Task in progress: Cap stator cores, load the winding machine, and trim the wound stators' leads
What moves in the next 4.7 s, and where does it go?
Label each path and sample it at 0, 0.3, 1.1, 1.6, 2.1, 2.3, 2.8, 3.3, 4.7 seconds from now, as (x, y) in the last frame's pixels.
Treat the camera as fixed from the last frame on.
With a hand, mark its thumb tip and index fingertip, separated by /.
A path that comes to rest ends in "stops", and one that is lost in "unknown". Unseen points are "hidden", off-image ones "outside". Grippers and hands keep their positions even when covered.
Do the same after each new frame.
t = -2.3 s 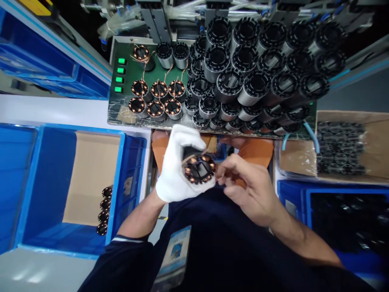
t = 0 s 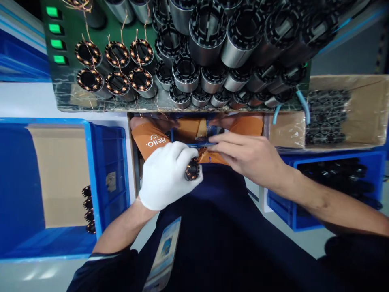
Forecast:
copper-wound stator: (191, 169) (201, 183) (209, 180) (217, 181) (212, 174) (213, 179) (32, 127) (65, 86) (65, 86)
copper-wound stator: (84, 6) (84, 6) (84, 6) (84, 6) (84, 6) (84, 6) (84, 6) (84, 6) (155, 151)
left hand: (195, 165)/(196, 156) (206, 178)/(208, 169) (216, 188)/(216, 176) (222, 181)/(232, 175) (211, 175)/(225, 174) (220, 186)/(221, 175) (51, 132)/(35, 112) (41, 53)/(33, 36) (185, 176)/(180, 149)
right hand: (218, 153)/(203, 151) (209, 172)/(214, 175) (224, 182)/(243, 187) (236, 196)/(248, 196) (245, 198)/(239, 185) (229, 179)/(250, 186) (232, 182)/(223, 176) (219, 180)/(214, 174) (200, 164)/(177, 162)

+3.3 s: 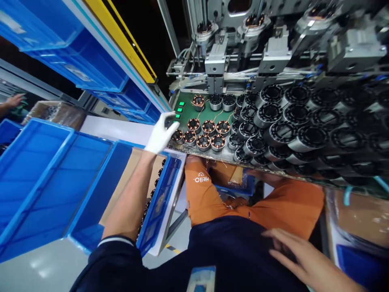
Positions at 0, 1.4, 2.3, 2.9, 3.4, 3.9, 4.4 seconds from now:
copper-wound stator: (199, 102) (229, 196) (242, 204) (254, 204) (232, 190) (255, 218) (261, 234)
left hand: (179, 123)/(177, 114) (262, 231)/(254, 204) (280, 222)/(255, 189) (274, 211)/(271, 204) (264, 202)/(249, 189) (275, 230)/(261, 189) (283, 254)/(274, 198)
right hand: (270, 248)/(261, 237) (282, 227)/(274, 220) (287, 234)/(279, 236) (297, 244)/(307, 263) (275, 277)/outside (272, 209)/(273, 208) (275, 232)/(279, 227)

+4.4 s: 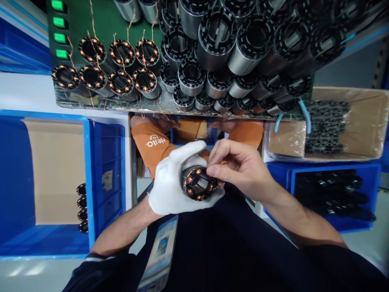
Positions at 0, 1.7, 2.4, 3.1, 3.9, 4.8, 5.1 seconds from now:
copper-wound stator: (199, 182) hidden (213, 195) (213, 198) (175, 177) (176, 162) (176, 149)
wire cutters with light-blue handles: (292, 113) (292, 113) (292, 113) (292, 113) (287, 154) (204, 163) (195, 147)
right hand: (203, 179)/(212, 171) (224, 178)/(237, 184) (229, 202)/(245, 202) (249, 196)/(244, 194) (272, 161)/(274, 143) (198, 167)/(191, 157) (188, 146)/(188, 151)

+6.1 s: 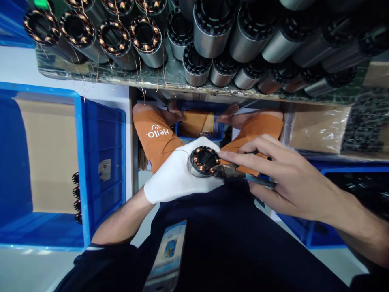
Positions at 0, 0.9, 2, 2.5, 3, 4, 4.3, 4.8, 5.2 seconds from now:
copper-wound stator: (47, 32) (47, 32) (47, 32) (47, 32) (47, 32) (20, 87) (157, 158) (172, 167) (187, 149)
copper-wound stator: (204, 161) (215, 159) (224, 177) (22, 164) (71, 172) hidden hidden hidden hidden
wire cutters with light-blue handles: (243, 175) (239, 167) (231, 154) (220, 150) (212, 147) (219, 164) (218, 162) (219, 167) (201, 142)
left hand: (224, 183)/(217, 159) (225, 171)/(217, 158) (226, 207)/(219, 152) (47, 167)/(20, 152) (68, 166)/(75, 164) (75, 94)/outside (198, 158)/(160, 125) (204, 167)/(185, 141) (202, 153)/(194, 134)
right hand: (253, 174)/(223, 154) (247, 167)/(223, 149) (231, 185)/(217, 167) unknown

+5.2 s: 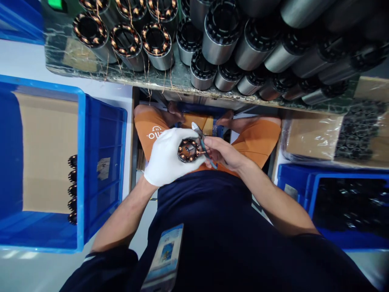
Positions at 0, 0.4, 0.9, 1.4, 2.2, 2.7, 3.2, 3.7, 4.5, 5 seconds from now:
copper-wound stator: (190, 150) (209, 151) (202, 164) (208, 159) (220, 166) (220, 170) (37, 157) (67, 154) hidden hidden
copper-wound stator: (94, 35) (94, 35) (94, 35) (94, 35) (94, 35) (94, 35) (94, 35) (94, 35) (33, 43) (173, 159)
wire cutters with light-blue handles: (204, 144) (234, 135) (235, 174) (236, 167) (238, 167) (235, 155) (221, 158) (215, 166) (217, 172) (219, 166)
left hand: (204, 155)/(198, 136) (186, 173)/(191, 144) (221, 184)/(218, 164) (226, 176)/(213, 158) (228, 176)/(221, 167) (226, 197)/(218, 145) (67, 155)/(27, 135) (71, 147)/(76, 145) outside/(73, 46) (206, 163)/(176, 132)
right hand: (199, 141)/(192, 148) (207, 170)/(213, 142) (246, 176)/(220, 157) (243, 169)/(221, 151) (243, 168)/(221, 152) (223, 184)/(217, 164) (218, 167)/(213, 169) (210, 175)/(210, 176) (208, 179)/(205, 168) (214, 173)/(200, 149)

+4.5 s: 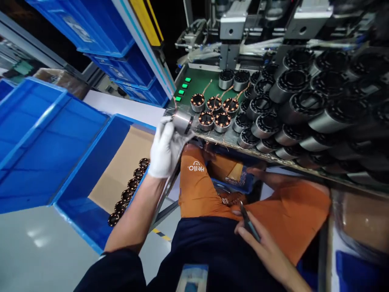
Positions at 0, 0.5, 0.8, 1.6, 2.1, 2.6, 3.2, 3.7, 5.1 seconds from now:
copper-wound stator: (181, 122) (225, 193) (232, 198) (238, 197) (238, 204) (240, 205) (252, 215) (244, 199) (144, 157)
wire cutters with light-blue handles: (249, 222) (257, 213) (261, 216) (251, 185) (271, 222) (270, 225) (272, 229) (261, 205) (255, 204)
left hand: (176, 124)/(189, 121) (247, 206)/(230, 175) (251, 215)/(243, 180) (243, 217)/(240, 186) (256, 232)/(255, 210) (258, 227)/(245, 209) (258, 226)/(248, 212) (257, 216)/(248, 211) (149, 148)/(147, 151)
right hand: (239, 225)/(234, 213) (250, 219)/(241, 192) (251, 219)/(242, 196) (244, 198)/(235, 189) (267, 228)/(251, 203) (279, 230)/(252, 202) (276, 230)/(251, 199) (260, 210)/(243, 191) (256, 206)/(243, 200)

